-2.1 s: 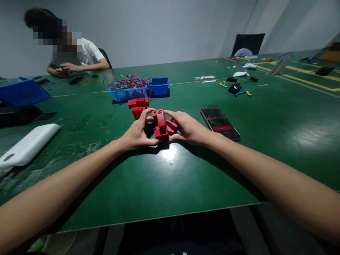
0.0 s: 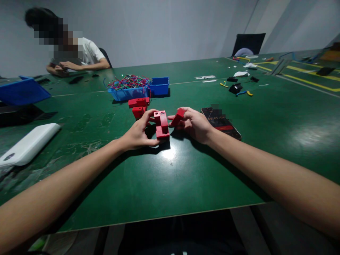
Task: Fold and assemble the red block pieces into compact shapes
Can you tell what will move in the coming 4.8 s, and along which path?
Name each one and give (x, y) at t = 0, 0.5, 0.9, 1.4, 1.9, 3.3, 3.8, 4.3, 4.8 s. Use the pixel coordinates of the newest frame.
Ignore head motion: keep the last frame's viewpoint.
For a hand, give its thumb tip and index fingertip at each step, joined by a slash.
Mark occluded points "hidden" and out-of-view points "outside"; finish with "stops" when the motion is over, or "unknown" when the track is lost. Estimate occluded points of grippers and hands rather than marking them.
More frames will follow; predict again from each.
small red wedge piece: (177, 118) (175, 117) (179, 116) (180, 114) (177, 113) (175, 110) (176, 110) (178, 110) (175, 116)
right hand: (179, 119)/(179, 111) (173, 121)/(173, 112) (179, 122)/(177, 113) (174, 122)/(178, 111) (170, 116)/(174, 113) (175, 119)/(172, 113) (172, 126)/(174, 108) (171, 122)/(172, 114) (173, 126)/(169, 124)

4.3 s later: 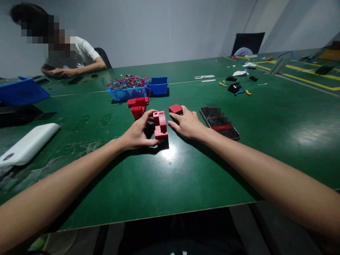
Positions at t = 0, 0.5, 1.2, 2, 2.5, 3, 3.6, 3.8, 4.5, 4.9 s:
red notched block housing: (160, 125) (158, 125) (159, 125) (159, 125) (158, 125) (158, 125) (156, 129) (159, 117) (157, 124) (156, 125)
small red wedge piece: (176, 109) (173, 115) (168, 115) (175, 111) (177, 111) (177, 117) (163, 120) (144, 152) (161, 125) (160, 124)
left hand: (161, 141)/(160, 113) (158, 141)/(159, 113) (158, 140)/(159, 113) (158, 140)/(159, 113) (158, 140)/(158, 113) (158, 140)/(159, 113) (158, 141)/(159, 113) (159, 138)/(160, 113) (160, 144)/(162, 113) (161, 146)/(156, 104)
right hand: (169, 121)/(169, 114) (171, 125)/(167, 123) (171, 121)/(168, 115) (172, 119)/(178, 115) (165, 114)/(171, 109) (165, 123)/(176, 113) (161, 132)/(155, 112) (151, 155)/(135, 146) (160, 137)/(154, 117) (157, 137)/(151, 107)

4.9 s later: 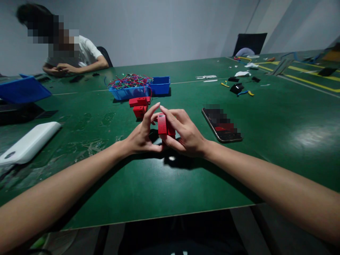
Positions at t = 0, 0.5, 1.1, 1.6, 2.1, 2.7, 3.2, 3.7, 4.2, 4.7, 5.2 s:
red notched block housing: (161, 125) (165, 126) (168, 136) (168, 130) (166, 128) (165, 127) (166, 127) (166, 127) (165, 123) (162, 121) (161, 120)
left hand: (166, 147)/(162, 104) (165, 148)/(164, 110) (166, 145)/(171, 115) (168, 147)/(172, 121) (165, 120)/(168, 111) (171, 121)/(172, 118) (171, 121)/(173, 119) (171, 120)/(173, 117) (168, 118)/(168, 116) stops
right hand: (163, 137)/(157, 107) (165, 136)/(161, 116) (164, 127)/(166, 107) (164, 127)/(165, 114) (163, 129)/(162, 107) (163, 132)/(162, 111) (163, 132)/(162, 114) (163, 131)/(163, 113) (162, 141)/(161, 108) (163, 139)/(162, 106) (160, 137)/(161, 106)

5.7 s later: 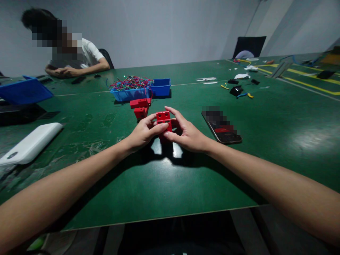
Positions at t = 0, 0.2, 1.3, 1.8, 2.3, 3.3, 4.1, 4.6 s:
small red wedge piece: (165, 125) (165, 126) (159, 119) (169, 126) (167, 121) (164, 120) (165, 123) (165, 123)
left hand: (169, 125)/(169, 116) (170, 124)/(169, 116) (160, 109)/(166, 117) (169, 129)/(165, 116) (174, 140)/(168, 117) (165, 121)/(161, 115) (168, 125)/(158, 115) (168, 125)/(158, 115)
right hand: (163, 136)/(163, 108) (163, 136)/(163, 109) (161, 141)/(164, 108) (165, 142)/(164, 107) (168, 143)/(162, 108) (164, 128)/(166, 109) (164, 134)/(164, 111) (164, 134)/(163, 111)

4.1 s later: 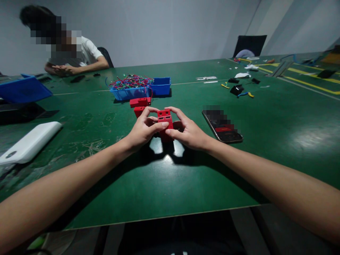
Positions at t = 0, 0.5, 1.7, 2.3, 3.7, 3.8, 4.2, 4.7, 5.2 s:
red notched block housing: (166, 126) (166, 126) (166, 126) (167, 126) (166, 126) (166, 126) (168, 126) (171, 126) (188, 107)
small red wedge piece: (166, 122) (166, 122) (166, 121) (167, 121) (166, 121) (166, 121) (169, 121) (171, 120) (188, 101)
left hand: (168, 124)/(159, 114) (168, 124)/(159, 114) (168, 124)/(160, 115) (168, 124)/(160, 115) (169, 125)/(161, 114) (168, 124)/(161, 115) (167, 118)/(165, 114) (173, 134)/(176, 127) (173, 142)/(174, 129)
right hand: (165, 133)/(164, 110) (165, 133)/(164, 110) (165, 131)/(164, 111) (165, 131)/(164, 110) (164, 131)/(164, 109) (164, 131)/(164, 111) (163, 134)/(168, 109) (169, 135)/(167, 109) (193, 109)/(187, 96)

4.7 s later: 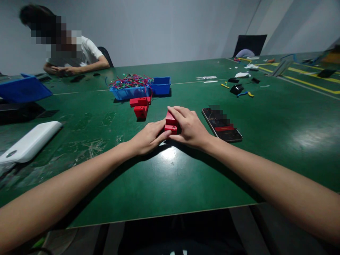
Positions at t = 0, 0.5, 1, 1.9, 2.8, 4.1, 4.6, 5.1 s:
red notched block housing: (171, 125) (187, 106) (202, 99) (205, 100) stops
small red wedge piece: (171, 119) (187, 101) (202, 94) (206, 94) stops
red notched block housing: (140, 110) (140, 110) (140, 110) (140, 110) (140, 110) hidden (149, 111) (177, 130)
left hand: (172, 133)/(176, 126) (172, 141)/(174, 128) (172, 141)/(174, 129) (170, 140)/(172, 128) (156, 127)/(158, 122) unknown
right hand: (168, 134)/(166, 108) (192, 108)/(186, 95) (198, 105)/(200, 90) (171, 134)/(165, 126) (172, 133)/(167, 125) (173, 133)/(168, 126) (172, 133)/(168, 125) (180, 125)/(179, 116)

